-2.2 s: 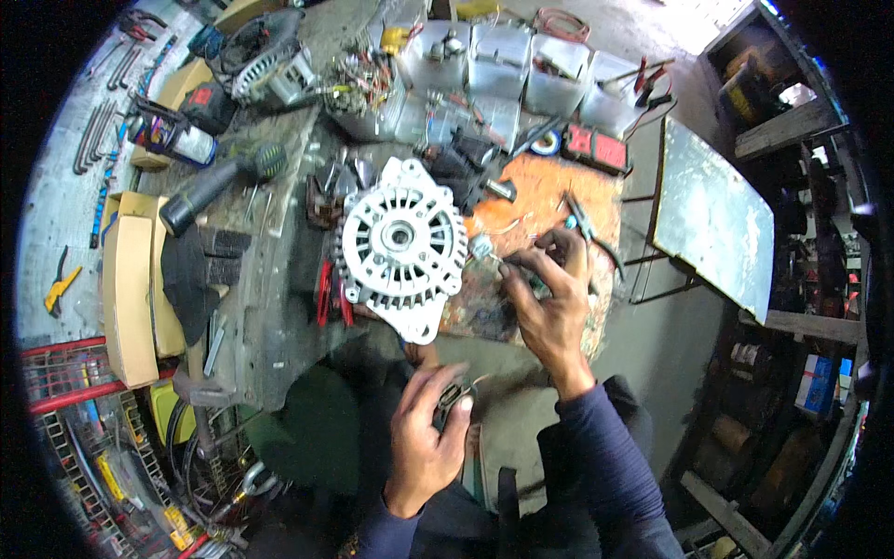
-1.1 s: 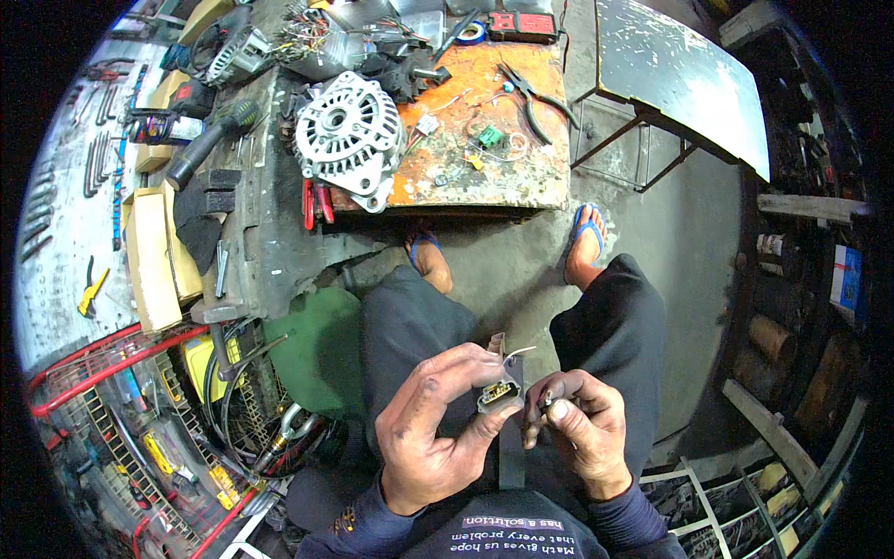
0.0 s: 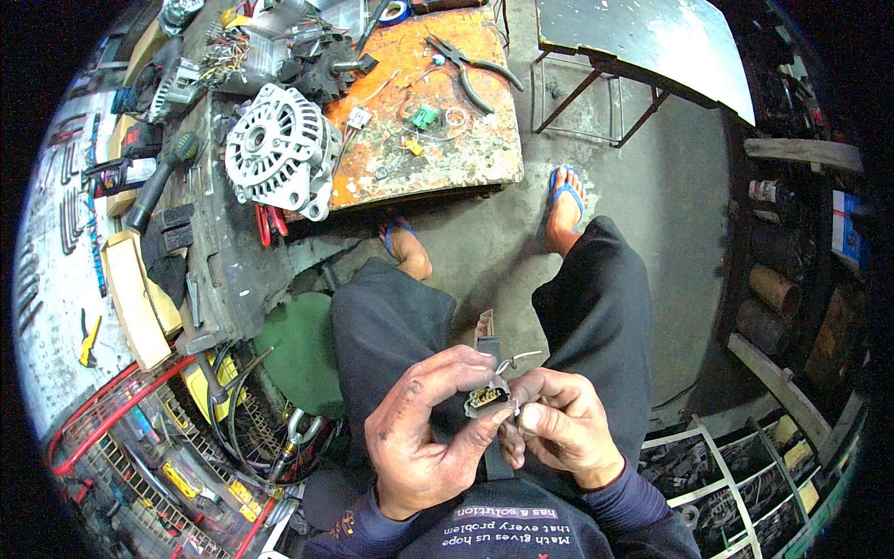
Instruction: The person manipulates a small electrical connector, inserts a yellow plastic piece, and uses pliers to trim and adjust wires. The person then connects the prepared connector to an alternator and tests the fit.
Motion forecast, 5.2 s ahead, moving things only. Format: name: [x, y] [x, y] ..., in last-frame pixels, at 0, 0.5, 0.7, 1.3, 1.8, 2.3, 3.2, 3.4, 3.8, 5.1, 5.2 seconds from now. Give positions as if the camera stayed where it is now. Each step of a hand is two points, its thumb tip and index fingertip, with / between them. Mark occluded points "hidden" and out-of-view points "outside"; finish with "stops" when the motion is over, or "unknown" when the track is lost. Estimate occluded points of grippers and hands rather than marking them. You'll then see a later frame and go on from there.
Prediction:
gray electrical connector: [486, 398] [468, 402] [478, 404] [485, 403] [489, 407] [485, 406] [490, 409] [489, 408] [484, 400] [454, 357] [454, 359]
short thin wire with metal terminal: [517, 414] [511, 415] [520, 409] [518, 410] [520, 413] [518, 415] [521, 416] [520, 417] [524, 421] [484, 394] [482, 395]
left hand: [506, 411]/[474, 371] [495, 409]/[461, 376] [499, 412]/[463, 381] [496, 407]/[474, 375] [501, 412]/[479, 378] [505, 411]/[475, 378] [510, 416]/[475, 381] [506, 415]/[478, 383] [511, 417]/[473, 377] [426, 361]/[457, 335] [429, 365]/[454, 335]
right hand: [532, 413]/[512, 414] [510, 427]/[520, 410] [517, 422]/[526, 406] [515, 423]/[524, 406] [516, 425]/[524, 406] [515, 425]/[523, 407] [513, 427]/[525, 408] [513, 427]/[524, 409] [519, 431]/[528, 414] [497, 391]/[487, 407] [493, 393]/[483, 408]

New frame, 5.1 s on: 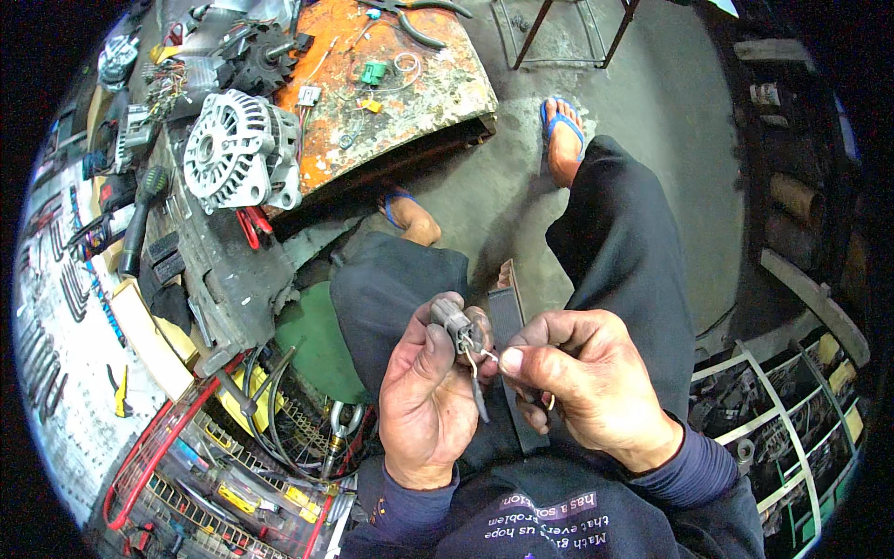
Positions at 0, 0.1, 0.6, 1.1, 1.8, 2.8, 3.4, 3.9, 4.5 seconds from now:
gray electrical connector: [453, 320] [453, 322] [460, 328] [478, 337] [472, 335] [518, 362] [528, 358] [539, 352] [533, 360]
short thin wire with metal terminal: [493, 358] [491, 359] [505, 356] [504, 356] [522, 348] [552, 336] [547, 334] hidden hidden
left hand: [420, 331]/[453, 293] [424, 335]/[450, 294] [439, 346]/[449, 293] [464, 357]/[461, 304] [464, 355]/[457, 309] [538, 367]/[493, 338] [540, 368]/[500, 372] [534, 367]/[511, 359] [537, 367]/[498, 375]
right hand: [506, 352]/[500, 372] [503, 354]/[497, 374] [515, 348]/[502, 371] [516, 345]/[506, 368] [512, 361]/[517, 342] [552, 359]/[524, 328] [551, 353]/[522, 341] stops

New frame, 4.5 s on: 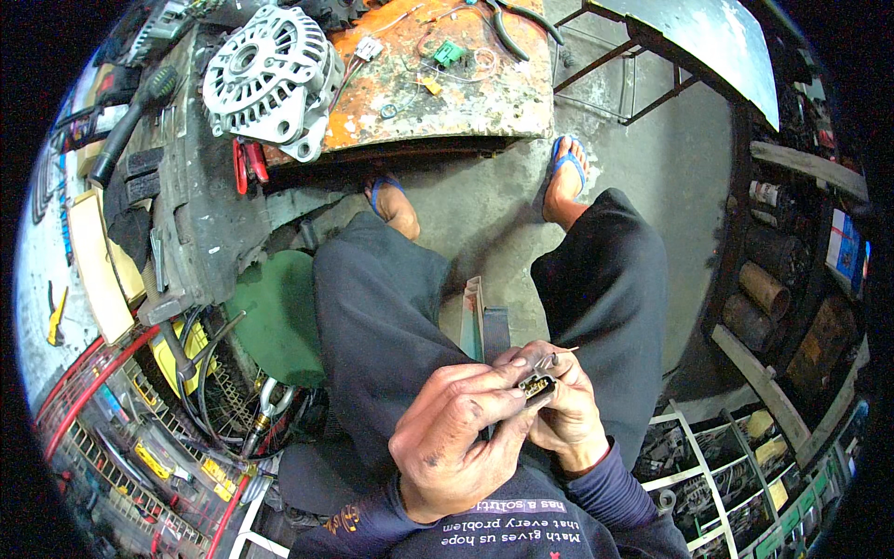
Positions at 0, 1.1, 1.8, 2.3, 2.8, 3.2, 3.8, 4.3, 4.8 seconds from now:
gray electrical connector: [536, 387] [516, 394] [504, 389] [408, 317] [389, 308] [416, 344] [454, 453] [472, 496] [476, 507]
small yellow plastic insert: [430, 85] [430, 85] [430, 85] [430, 85] [462, 107] [520, 261] [516, 548] [527, 550] [533, 554]
left hand: [541, 394]/[514, 397] [495, 395]/[509, 375] [480, 397]/[499, 372] [428, 327]/[399, 299] [406, 316]/[382, 286] [435, 360]/[401, 320] [471, 457]/[444, 433] [486, 501]/[464, 484] [488, 511]/[469, 493]
right hand: [552, 388]/[518, 368] [510, 415]/[525, 370] [506, 403]/[514, 372] [462, 133]/[472, 118] [477, 116]/[484, 120] [556, 252]/[535, 220] [518, 495]/[532, 455] [547, 501]/[531, 463] [552, 508]/[533, 471]

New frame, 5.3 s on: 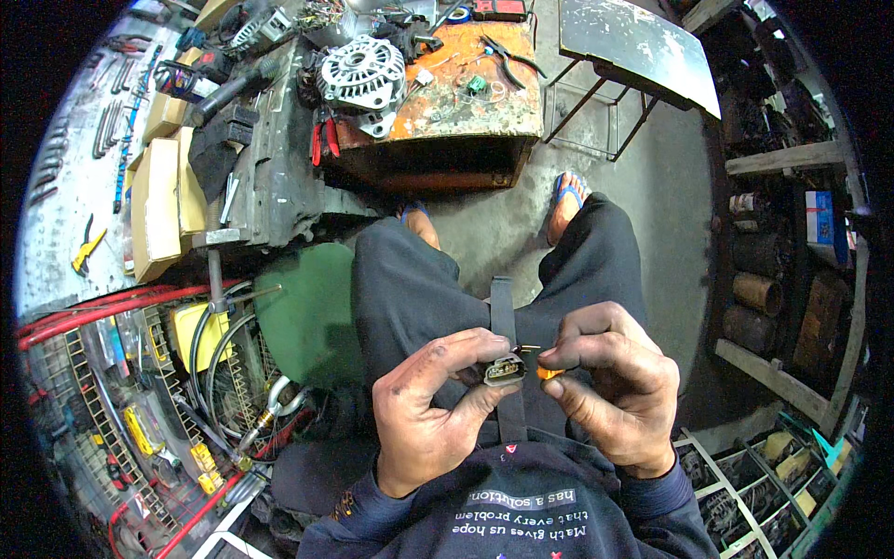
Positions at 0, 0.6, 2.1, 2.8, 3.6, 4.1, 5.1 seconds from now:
gray electrical connector: [504, 370] [507, 387] [507, 388] [514, 391] [514, 388] [517, 388] [515, 405]
small yellow plastic insert: [549, 372] [513, 387] [508, 383] [515, 387] [520, 373] [569, 359] [541, 384]
left hand: [513, 385]/[497, 346] [510, 394]/[505, 358] [502, 395]/[506, 361] [498, 401]/[512, 366] [520, 400]/[516, 361] [527, 404]/[513, 363] [527, 421]/[511, 378]
right hand: [544, 392]/[548, 358] [520, 407]/[525, 379] [529, 404]/[533, 382] [526, 412]/[537, 383] [533, 405]/[539, 374] [582, 388]/[578, 372] [552, 416]/[556, 397]

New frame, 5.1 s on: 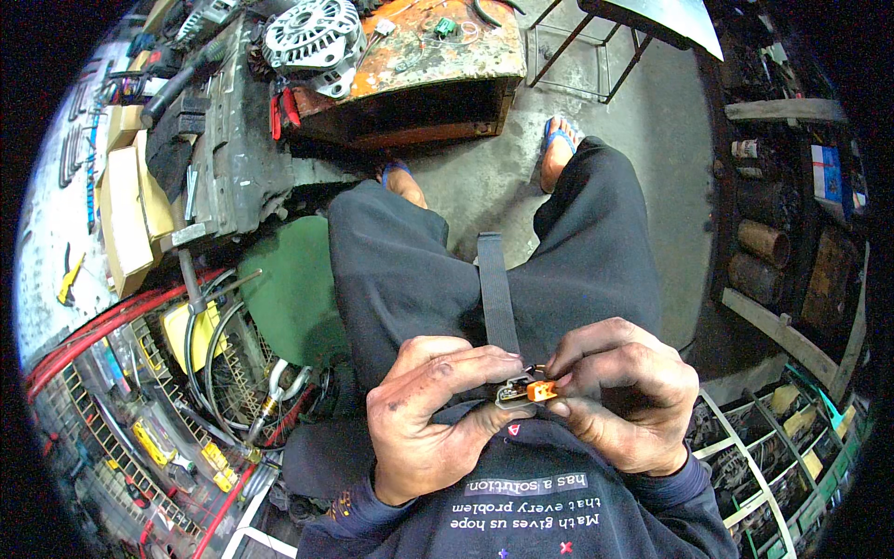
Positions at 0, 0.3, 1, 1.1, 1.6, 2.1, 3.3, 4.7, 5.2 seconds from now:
gray electrical connector: [514, 393] [516, 393] [533, 392] [536, 390] [541, 388] [549, 383] [538, 393] [541, 397] [516, 390]
small yellow plastic insert: [541, 391] [526, 394] [589, 358] [583, 350] [587, 387] [591, 389] hidden [595, 383] [616, 339]
left hand: [530, 409]/[508, 362] [531, 408]/[511, 363] [537, 419]/[524, 362] [538, 419]/[523, 360] [519, 390]/[510, 365] [521, 385]/[511, 359] [527, 401]/[517, 364] [512, 397]/[525, 374] [517, 394]/[496, 367]
right hand: [557, 408]/[561, 389] [551, 408]/[550, 395] [607, 361]/[587, 349] [604, 362]/[584, 345] [528, 408]/[540, 367] [522, 403]/[542, 365] [538, 412]/[554, 365] [543, 404]/[551, 376] [611, 349]/[591, 321]

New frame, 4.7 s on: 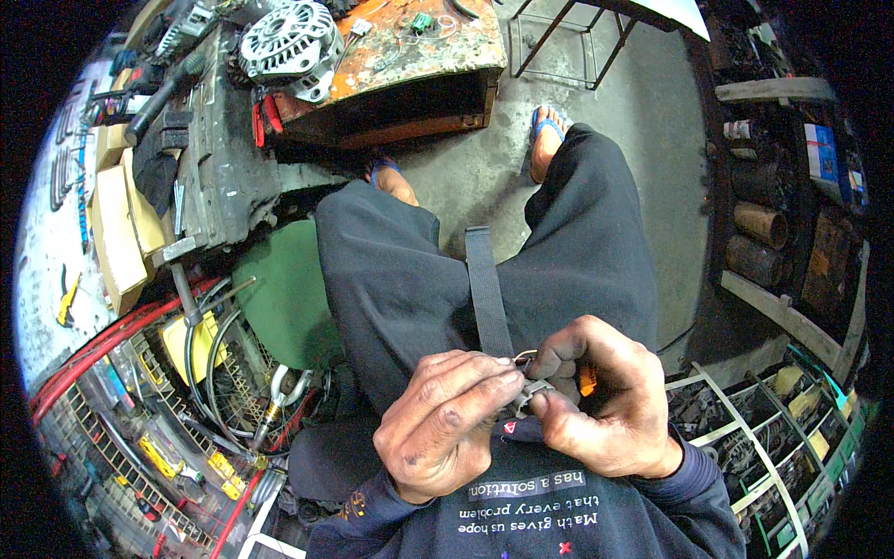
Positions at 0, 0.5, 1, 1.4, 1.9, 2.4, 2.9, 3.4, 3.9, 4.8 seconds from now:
gray electrical connector: [532, 395] [506, 390] [510, 390] [508, 387] [510, 389] [511, 387] [509, 388] [511, 393] [510, 391] [517, 405]
small yellow plastic insert: [587, 380] [608, 332] [570, 370] [563, 359] [531, 392] [555, 378] [558, 404] [522, 403] [512, 402] [520, 415]
left hand: [504, 396]/[513, 374] [507, 393]/[486, 367] [509, 394]/[486, 367] [505, 395]/[486, 367] [506, 392]/[493, 365] [500, 389]/[490, 364] [502, 394]/[487, 370] [498, 394]/[495, 371] [494, 393]/[495, 370] [506, 396]/[502, 384]
right hand: [534, 403]/[541, 374] [604, 343]/[582, 315] [559, 386]/[555, 358] [568, 371]/[557, 339] [540, 407]/[546, 382] [561, 405]/[559, 358] [553, 421]/[560, 400] [541, 414]/[537, 387] [544, 417]/[529, 388] [529, 433]/[541, 397]

